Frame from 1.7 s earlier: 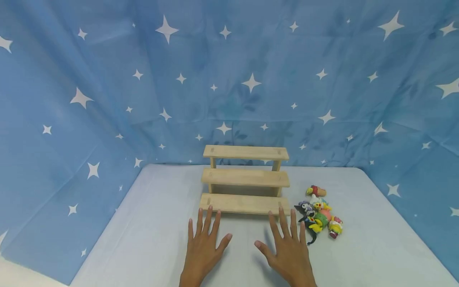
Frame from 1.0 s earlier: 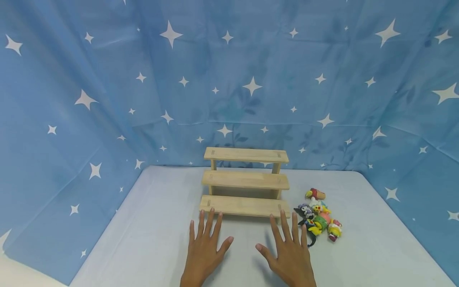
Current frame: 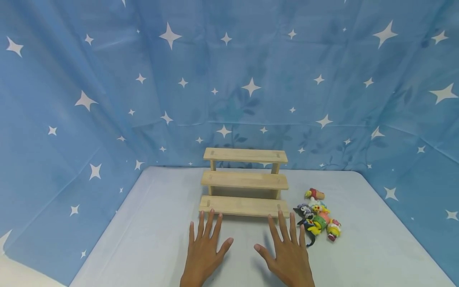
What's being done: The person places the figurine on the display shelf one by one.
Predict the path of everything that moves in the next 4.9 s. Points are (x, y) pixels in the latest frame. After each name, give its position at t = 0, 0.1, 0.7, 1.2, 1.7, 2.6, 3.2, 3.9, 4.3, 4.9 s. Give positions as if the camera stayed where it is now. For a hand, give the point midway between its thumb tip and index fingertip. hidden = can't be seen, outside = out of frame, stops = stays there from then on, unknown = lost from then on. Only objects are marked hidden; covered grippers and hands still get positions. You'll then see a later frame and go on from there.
left hand: (230, 228) (230, 228) (230, 227) (229, 227) (225, 223) (209, 209) (208, 203) stops
right hand: (266, 232) (265, 232) (265, 231) (266, 231) (270, 231) (321, 229) (326, 232) (323, 231) (321, 231) (316, 228)

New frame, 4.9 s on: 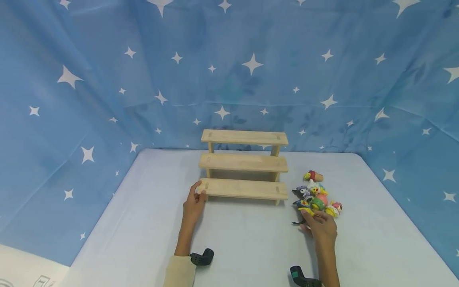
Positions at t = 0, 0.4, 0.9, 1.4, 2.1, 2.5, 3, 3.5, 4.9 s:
yellow Pikachu figurine with dark hood: (304, 207) (303, 208) (303, 206) (301, 203) (307, 197) (298, 189) (278, 172) (263, 161) (238, 140)
right hand: (314, 212) (309, 210) (309, 207) (307, 203) (310, 195) (299, 189) (279, 172) (265, 163) (239, 141)

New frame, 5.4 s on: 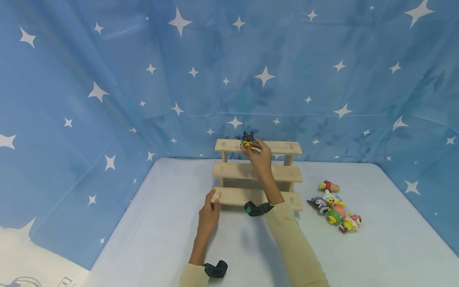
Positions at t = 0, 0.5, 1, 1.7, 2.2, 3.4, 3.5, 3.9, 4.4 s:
yellow Pikachu figurine with dark hood: (247, 142) (240, 137) (235, 138) stops
right hand: (249, 143) (242, 139) (237, 140) (236, 139) (236, 138) (238, 139) (238, 139) (244, 144) (254, 152)

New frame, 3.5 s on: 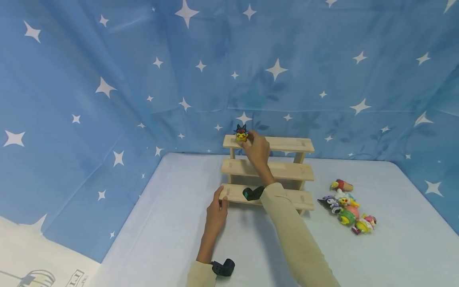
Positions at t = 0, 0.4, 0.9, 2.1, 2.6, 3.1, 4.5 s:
right hand: (247, 136) (253, 141) (263, 150) (321, 198) (344, 213) (374, 225) (374, 225)

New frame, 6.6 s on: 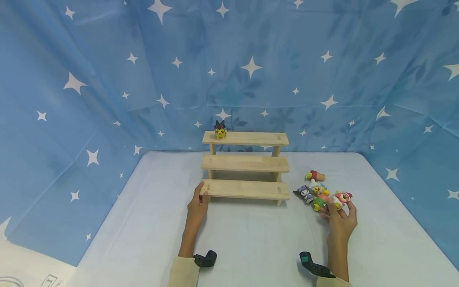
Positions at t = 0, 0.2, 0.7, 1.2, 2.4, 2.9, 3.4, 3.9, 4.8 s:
pink bear cupcake figurine: (341, 199) (339, 196) (330, 191) (315, 178) (276, 129) (267, 129) stops
right hand: (344, 199) (339, 195) (330, 189) (316, 177) (277, 131) (269, 130) stops

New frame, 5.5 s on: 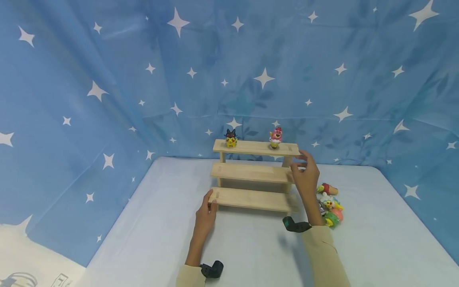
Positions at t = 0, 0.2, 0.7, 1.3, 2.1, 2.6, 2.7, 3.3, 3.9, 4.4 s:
pink and green figurine: (334, 217) (334, 217) (334, 217) (334, 217) (334, 217) (334, 216) (334, 215) (336, 217) (343, 219) (344, 219)
right hand: (299, 155) (307, 165) (330, 189) (362, 218) (349, 216) (345, 215) (344, 215) (346, 214) (355, 216) (353, 216)

